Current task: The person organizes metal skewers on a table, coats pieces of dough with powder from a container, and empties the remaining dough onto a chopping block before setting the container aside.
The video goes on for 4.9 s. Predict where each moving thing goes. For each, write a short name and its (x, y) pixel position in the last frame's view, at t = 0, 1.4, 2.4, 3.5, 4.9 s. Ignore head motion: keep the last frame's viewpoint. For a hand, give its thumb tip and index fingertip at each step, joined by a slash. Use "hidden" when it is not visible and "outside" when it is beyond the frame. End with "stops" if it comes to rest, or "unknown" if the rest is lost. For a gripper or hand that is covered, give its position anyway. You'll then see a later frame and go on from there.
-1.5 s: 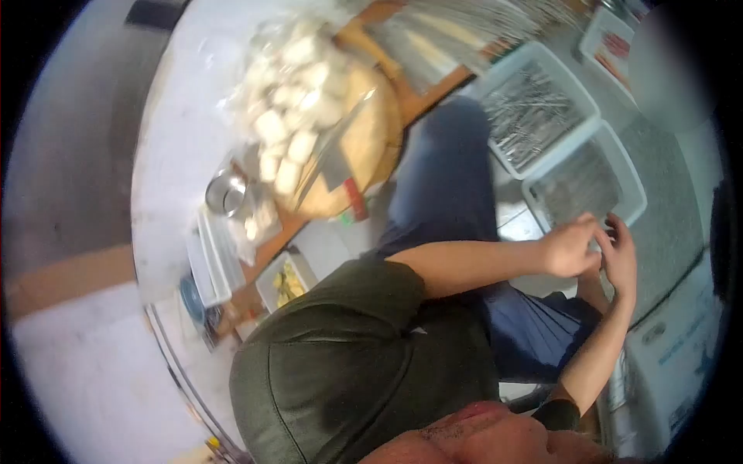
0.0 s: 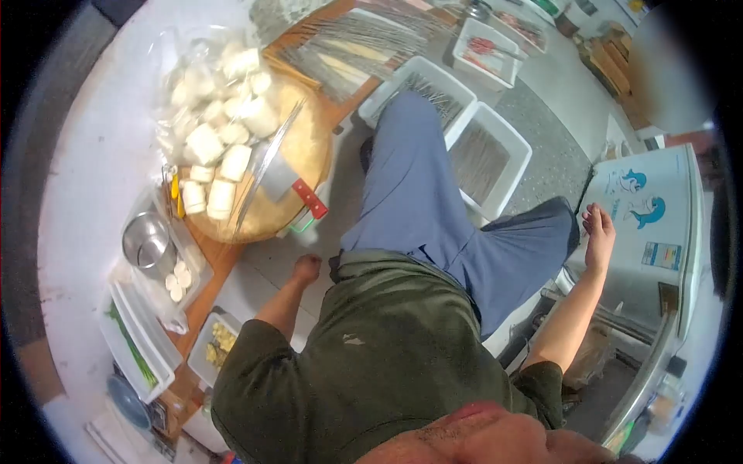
left hand: (319, 262)/(319, 263) (494, 149)/(495, 148) (481, 119)/(486, 120) (490, 119)/(489, 111) (463, 103)/(464, 108)
right hand: (596, 210)/(591, 207) (439, 35)/(446, 30) (357, 37)/(371, 15) (354, 24)/(370, 15) (357, 19)/(376, 17)

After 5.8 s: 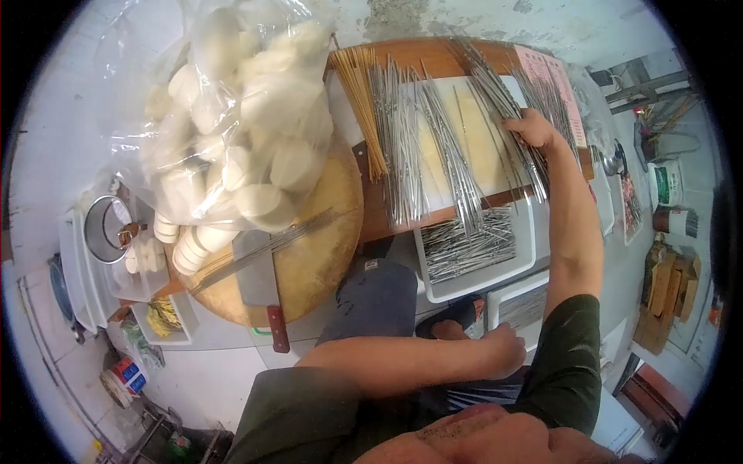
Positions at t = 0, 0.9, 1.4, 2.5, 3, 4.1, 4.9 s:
bundle of metal skewers: (513, 119) (573, 111) (563, 116) (545, 119) (612, 254) (462, 245) (454, 256)
left hand: (505, 361)/(507, 354) (482, 385)/(484, 380) (484, 378)/(490, 368) (481, 389)/(483, 381) (459, 401)/(461, 392) (435, 403)/(435, 395) (443, 403)/(443, 394)
right hand: (505, 122)/(511, 129) (557, 95)/(554, 108) (537, 104)/(541, 110) (523, 107)/(526, 116) (636, 233)/(627, 239) (466, 229)/(464, 236) (454, 240)/(457, 248)

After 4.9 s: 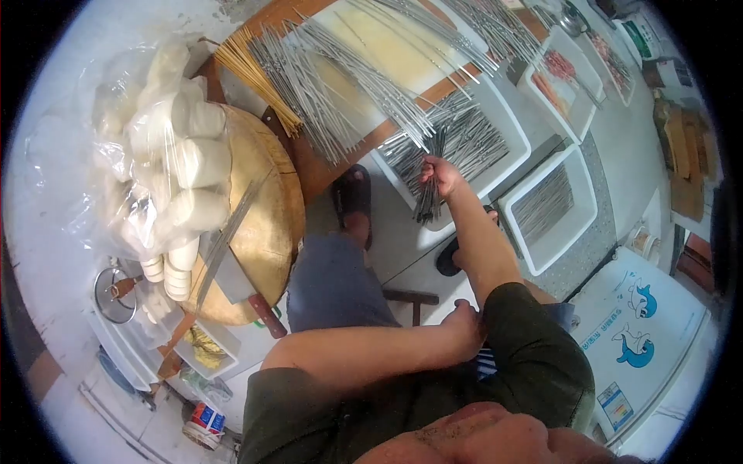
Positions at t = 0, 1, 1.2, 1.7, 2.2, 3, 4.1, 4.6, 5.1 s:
bundle of metal skewers: (432, 174) (457, 161) (456, 169) (452, 196) (441, 208) (436, 206) hidden hidden hidden
left hand: (469, 342)/(468, 331) (469, 340)/(468, 329) (471, 338)/(470, 327) (469, 341)/(469, 328) (470, 340)/(468, 330) (469, 339)/(470, 326) (475, 337)/(474, 324) (476, 329)/(476, 319) (476, 323)/(480, 315)
right hand: (425, 157)/(430, 164) (452, 145)/(454, 154) (445, 152)/(450, 160) (440, 185)/(447, 194) (430, 195)/(436, 205) (423, 193)/(432, 204) (505, 64)/(516, 60) (338, 115)/(322, 98) (281, 99)/(272, 85)

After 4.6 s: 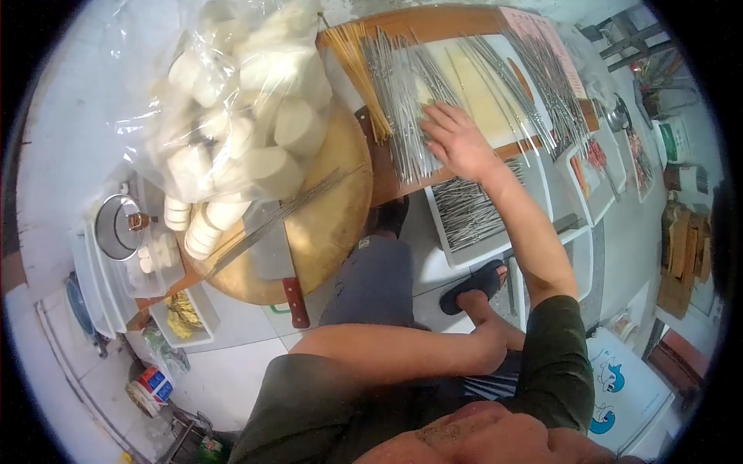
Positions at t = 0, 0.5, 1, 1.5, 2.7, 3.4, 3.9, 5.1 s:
bundle of metal skewers: (416, 111) (414, 106) (416, 104) (426, 105) (422, 103) (420, 100) (420, 100) (440, 104)
left hand: (487, 359)/(487, 351) (483, 356)/(486, 350) (486, 356)/(490, 353) (487, 357)/(494, 352) (494, 362)/(497, 352) (498, 337)/(521, 341) (492, 320)/(531, 333) (498, 361)/(507, 351)
right hand: (435, 142)/(428, 122) (391, 107)/(385, 89) (393, 114)/(388, 91) (418, 103)/(414, 81) (390, 110)/(385, 84) (377, 101)/(380, 80) (382, 96)/(382, 77) (418, 99)/(415, 87)

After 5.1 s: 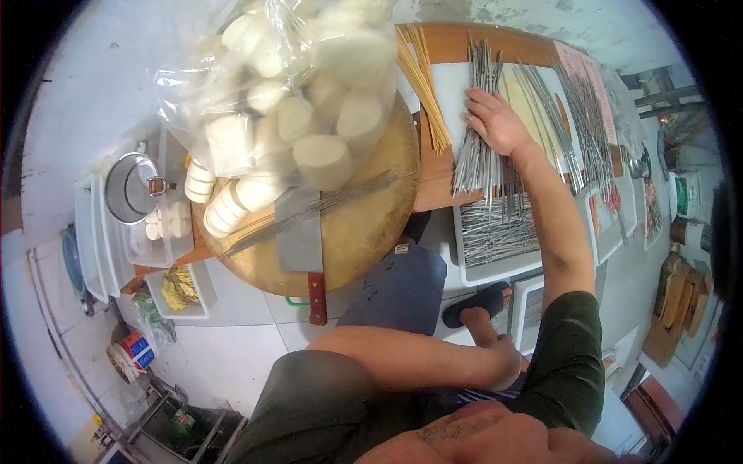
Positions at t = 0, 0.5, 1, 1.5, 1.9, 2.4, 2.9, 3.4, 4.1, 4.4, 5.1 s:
bundle of metal skewers: (485, 124) (505, 128) (501, 130) (512, 123) (515, 124) (523, 121) (521, 117) (510, 127) (491, 154) (487, 158) (490, 152)
left hand: (496, 380)/(506, 372) (495, 369)/(503, 363) (504, 369)/(505, 368) (508, 367)/(509, 368) (505, 368)/(506, 364) (536, 330)/(551, 342) (527, 339)/(541, 349) (529, 346)/(543, 355) (531, 363)/(542, 373) (531, 361)/(543, 370) (528, 354)/(542, 361)
right hand: (473, 118)/(472, 105) (488, 120)/(489, 108) (489, 185)/(487, 165) (513, 128)/(534, 111) (522, 118)/(551, 111) (497, 110)/(537, 107) (511, 107)/(528, 116) (496, 111)/(511, 117) (477, 149)/(492, 147) (472, 149)/(487, 150) (472, 142)/(494, 134)

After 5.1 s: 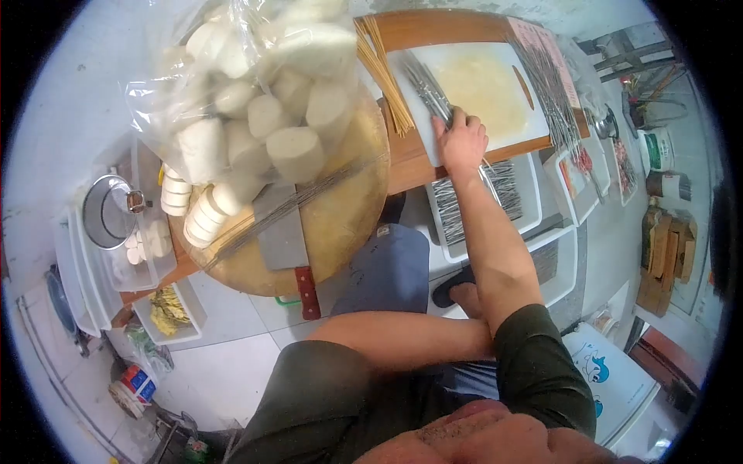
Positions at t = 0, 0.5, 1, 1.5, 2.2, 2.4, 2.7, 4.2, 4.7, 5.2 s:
bundle of metal skewers: (455, 128) (494, 140) (494, 141) (493, 139) (490, 142) (490, 145) (489, 147) (491, 146) (504, 144) (505, 146)
left hand: (524, 315)/(540, 321) (540, 323)/(554, 328) (542, 322)/(557, 327) (536, 316)/(552, 319) (548, 325)/(562, 329) (524, 335)/(530, 331) (515, 332)/(520, 327) (515, 326)/(524, 320) (515, 339)/(518, 322) (511, 330)/(511, 326)
right hand: (437, 120)/(457, 110) (487, 126)/(507, 130) (489, 126)/(508, 129) (489, 124)/(506, 128) (486, 126)/(504, 140) (492, 132)/(494, 139) (483, 149)/(491, 144) (477, 159)/(511, 138) (493, 158)/(507, 147) (496, 158)/(498, 157)

